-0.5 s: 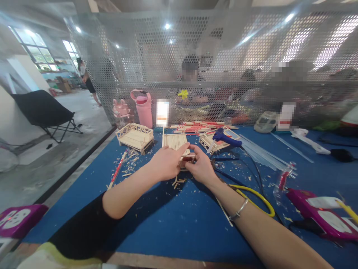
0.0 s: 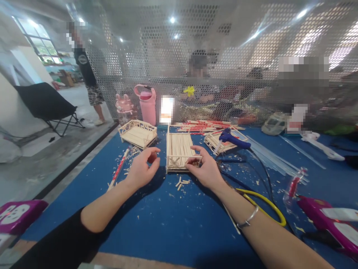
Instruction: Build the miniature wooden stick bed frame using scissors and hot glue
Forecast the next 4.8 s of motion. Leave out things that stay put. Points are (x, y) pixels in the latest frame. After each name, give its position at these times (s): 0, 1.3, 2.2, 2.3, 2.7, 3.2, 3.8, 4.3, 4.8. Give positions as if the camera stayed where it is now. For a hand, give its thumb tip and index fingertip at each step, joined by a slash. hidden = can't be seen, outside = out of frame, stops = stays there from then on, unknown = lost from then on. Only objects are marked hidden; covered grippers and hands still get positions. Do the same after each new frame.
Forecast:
unfinished wooden stick bed frame: (181, 151) (181, 151) (181, 151) (182, 151) (181, 151) (184, 151) (182, 143) (182, 151) (182, 152)
left hand: (158, 157)/(160, 150) (186, 188)/(186, 170) (185, 186)/(185, 169) (185, 187)/(184, 180) (182, 187)/(180, 191) (178, 161)/(184, 140) (194, 163)/(198, 140) (171, 142)/(176, 132) (160, 156)/(158, 151)
right hand: (187, 165)/(189, 149) (192, 169)/(189, 149) (193, 169)/(189, 149) (193, 170)/(189, 149) (194, 170)/(189, 149) (195, 170)/(190, 148) (195, 169)/(190, 147) (196, 170)/(191, 147) (209, 155)/(212, 143)

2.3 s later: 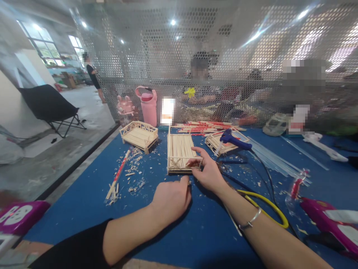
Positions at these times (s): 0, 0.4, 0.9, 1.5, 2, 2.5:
unfinished wooden stick bed frame: (182, 152) (182, 152) (185, 152) (183, 144) (183, 152) (183, 153)
left hand: (186, 188)/(185, 181) (183, 188)/(181, 192) (179, 162)/(185, 141) (194, 164)/(199, 141) (172, 143)/(177, 133) (161, 157)/(159, 152)
right hand: (194, 170)/(190, 150) (195, 171)/(190, 150) (196, 171)/(191, 149) (196, 170)/(191, 148) (197, 171)/(192, 148) (210, 156)/(213, 144)

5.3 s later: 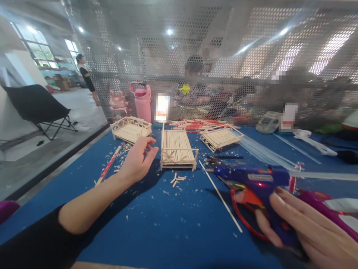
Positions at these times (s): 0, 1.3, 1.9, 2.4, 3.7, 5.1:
blue hot glue gun: hidden (218, 165) (216, 164) (217, 165) (220, 167) (224, 137)
left hand: (157, 147)/(157, 142) (158, 169)/(157, 168) (157, 170)/(157, 169) (158, 170)/(157, 168) (158, 170)/(158, 168) (158, 185)/(162, 188)

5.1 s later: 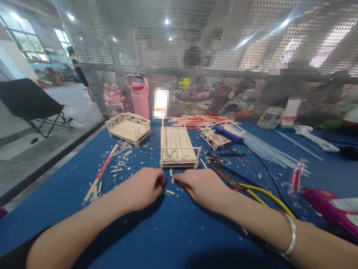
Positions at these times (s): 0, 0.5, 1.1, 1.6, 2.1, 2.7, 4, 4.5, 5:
short wooden stick piece: (174, 178) (184, 179) (211, 153) (192, 153) (191, 154) (189, 155) stops
left hand: (158, 186)/(162, 190) (157, 176)/(160, 182) (160, 154)/(158, 143) (164, 165)/(156, 144) (162, 164)/(161, 161) (162, 164)/(159, 166) (162, 164)/(159, 166) (157, 167)/(158, 162) (147, 162)/(150, 154)
right hand: (183, 183)/(175, 184) (190, 182)/(186, 187) (210, 153)/(211, 156) (188, 154)/(191, 154) (190, 153)/(192, 153) (186, 158)/(189, 157) (186, 159)/(189, 159) (187, 158)/(189, 159) (192, 157)/(184, 155)

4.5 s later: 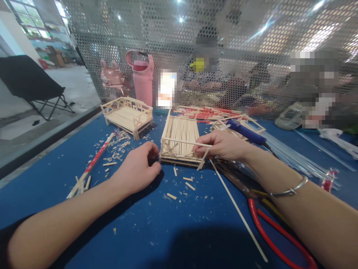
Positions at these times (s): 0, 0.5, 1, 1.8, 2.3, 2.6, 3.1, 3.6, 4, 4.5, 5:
red and yellow handled scissors: (257, 203) (257, 203) (257, 203) (257, 203) (257, 203) (257, 203) (257, 203) (257, 203) (257, 203) (258, 207) (275, 200)
unfinished wooden stick bed frame: (182, 140) (182, 141) (188, 145) (188, 141) (189, 141) (187, 142) (187, 140) (186, 143) (181, 141) stops
left hand: (157, 163)/(157, 158) (145, 157)/(148, 148) (169, 139)/(182, 118) (192, 151)/(214, 121) (190, 149)/(211, 122) (190, 148)/(210, 123) (190, 148)/(210, 126) (178, 130)/(203, 105) (139, 130)/(141, 121) (147, 142)/(146, 138) (149, 149)/(154, 135)
right hand: (194, 156)/(197, 157) (200, 155)/(191, 151) (215, 154)/(202, 140) (200, 162)/(201, 157) (197, 157)/(198, 158) (197, 156)/(196, 158) (200, 157)/(196, 159) (213, 156)/(201, 151) (305, 121)/(284, 122) (283, 236)/(260, 216) (283, 208)/(268, 196)

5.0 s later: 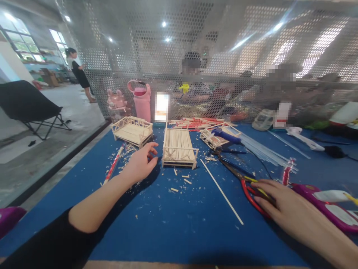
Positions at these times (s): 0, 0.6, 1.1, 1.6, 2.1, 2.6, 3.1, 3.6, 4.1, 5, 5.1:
blue hot glue gun: (226, 136) (220, 133) (255, 112) (206, 183) (203, 183) (202, 182) (203, 180) (230, 175) (218, 178) (214, 178) (215, 178)
left hand: (155, 157)/(158, 146) (156, 166)/(161, 147) (158, 167)/(161, 146) (161, 166)/(162, 148) (158, 164)/(159, 155) (161, 165)/(160, 155) (159, 165)/(160, 155) stops
right hand: (254, 189)/(246, 184) (215, 139)/(217, 134) (248, 117)/(238, 124) (213, 188)/(202, 177) (214, 185)/(201, 176) (212, 186)/(199, 175) (211, 186)/(200, 174) (232, 184)/(221, 171) (229, 185)/(214, 174) (225, 183)/(211, 176) (225, 184)/(211, 176)

